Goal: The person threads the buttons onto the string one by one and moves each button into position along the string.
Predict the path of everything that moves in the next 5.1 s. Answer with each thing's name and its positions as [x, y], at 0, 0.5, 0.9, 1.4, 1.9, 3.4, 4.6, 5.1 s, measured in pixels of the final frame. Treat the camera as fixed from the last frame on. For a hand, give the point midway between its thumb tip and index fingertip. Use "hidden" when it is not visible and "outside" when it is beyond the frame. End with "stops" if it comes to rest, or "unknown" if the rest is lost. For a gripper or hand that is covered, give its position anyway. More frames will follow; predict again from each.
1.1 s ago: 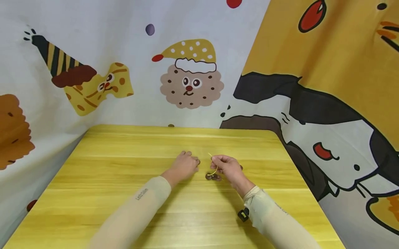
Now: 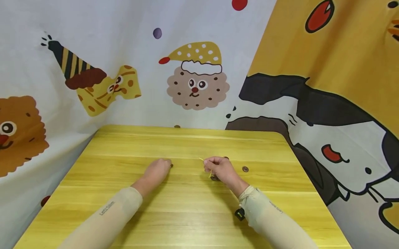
yellow string with threaded buttons: [210, 172] [209, 171] [207, 167] [197, 155] [197, 155] [197, 158] [204, 168] [207, 171]
brown button: [171, 165] [180, 149] [187, 149] [191, 151] [191, 151] [195, 153] [198, 155] [197, 158]
left hand: [167, 168] [180, 153] [187, 152] [191, 155] [191, 155] [194, 156] [198, 158] [198, 157]
right hand: [204, 163] [203, 160] [200, 158] [197, 158] [198, 157] [198, 158] [201, 158] [200, 161]

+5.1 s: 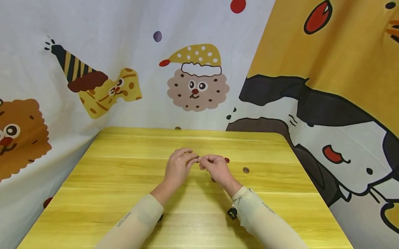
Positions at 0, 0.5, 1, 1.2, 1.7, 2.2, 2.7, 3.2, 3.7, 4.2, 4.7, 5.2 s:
yellow string with threaded buttons: [208, 172] [208, 173] [209, 173] [209, 173] [208, 172] [208, 173] [206, 169] [202, 164] [203, 165] [204, 167] [205, 169] [205, 172]
brown button: [198, 159] [198, 160] [198, 160] [198, 159] [198, 160] [198, 160] [199, 161] [203, 165] [206, 169] [209, 171] [213, 177] [212, 180]
right hand: [200, 162] [200, 163] [201, 163] [201, 162] [200, 162] [200, 163] [203, 164] [207, 168] [210, 171] [212, 173] [217, 178] [209, 167]

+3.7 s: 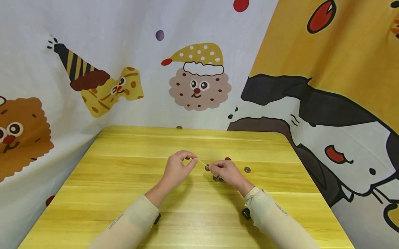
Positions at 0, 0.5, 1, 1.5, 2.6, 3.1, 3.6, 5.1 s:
yellow string with threaded buttons: [204, 165] [206, 166] [207, 169] [206, 171] [200, 171] [210, 177] [216, 185] [212, 181]
brown button: [208, 168] [211, 170] [215, 176] [214, 180] hidden hidden hidden hidden
dark red button: [228, 159] [228, 159] [228, 159] [228, 159] [228, 159] [228, 159] [229, 159] [178, 166]
left hand: [198, 160] [199, 162] [198, 163] [198, 164] [197, 166] [197, 164] [228, 164] [173, 170]
right hand: [211, 170] [213, 172] [219, 178] [210, 167] [199, 170] [208, 175] [220, 183] [209, 176]

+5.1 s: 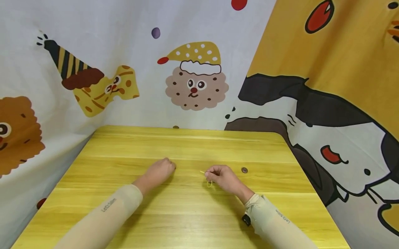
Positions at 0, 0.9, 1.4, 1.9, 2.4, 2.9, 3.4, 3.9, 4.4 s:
yellow string with threaded buttons: [209, 182] [203, 164] [196, 159] [195, 160] [196, 160] [197, 162] [203, 172] [204, 172] [199, 164]
dark red button: [175, 167] [186, 151] [191, 154] [192, 155] [194, 156] [197, 157] [198, 158] stops
left hand: [170, 170] [185, 154] [190, 156] [192, 157] [194, 158] [195, 159] [196, 161] [196, 158] [197, 162]
right hand: [206, 177] [200, 163] [197, 162] [196, 162] [197, 162] [197, 162] [199, 160] [203, 165] [199, 163]

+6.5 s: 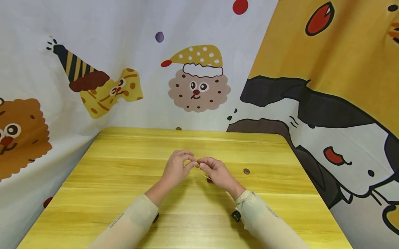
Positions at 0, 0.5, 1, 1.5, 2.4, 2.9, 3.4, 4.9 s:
yellow string with threaded buttons: [203, 173] [206, 172] [221, 172] [208, 173] [212, 170] [209, 170] [209, 170] [198, 165]
brown button: [246, 172] [246, 172] [246, 172] [230, 171] [207, 169] hidden hidden [192, 157]
left hand: [197, 164] [198, 165] [202, 168] [195, 167] [205, 172] [198, 175] [191, 170] [192, 160]
right hand: [199, 164] [208, 175] [223, 170] [208, 172] [213, 163] [208, 165] [208, 165] [198, 167]

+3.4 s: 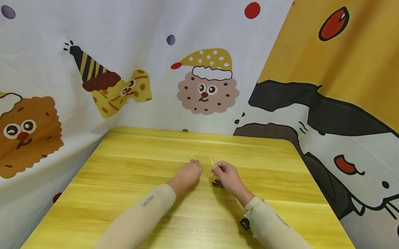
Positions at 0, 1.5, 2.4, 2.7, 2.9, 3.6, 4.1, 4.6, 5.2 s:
yellow string with threaded buttons: [215, 173] [204, 168] [204, 172] [204, 174] [204, 174] [208, 178] [209, 180] [206, 180] [204, 180]
left hand: [197, 173] [199, 162] [201, 163] [201, 164] [201, 164] [203, 165] [204, 168] [203, 166] [200, 169]
right hand: [214, 168] [204, 170] [204, 170] [203, 170] [203, 170] [204, 171] [205, 169] [203, 172] [203, 174]

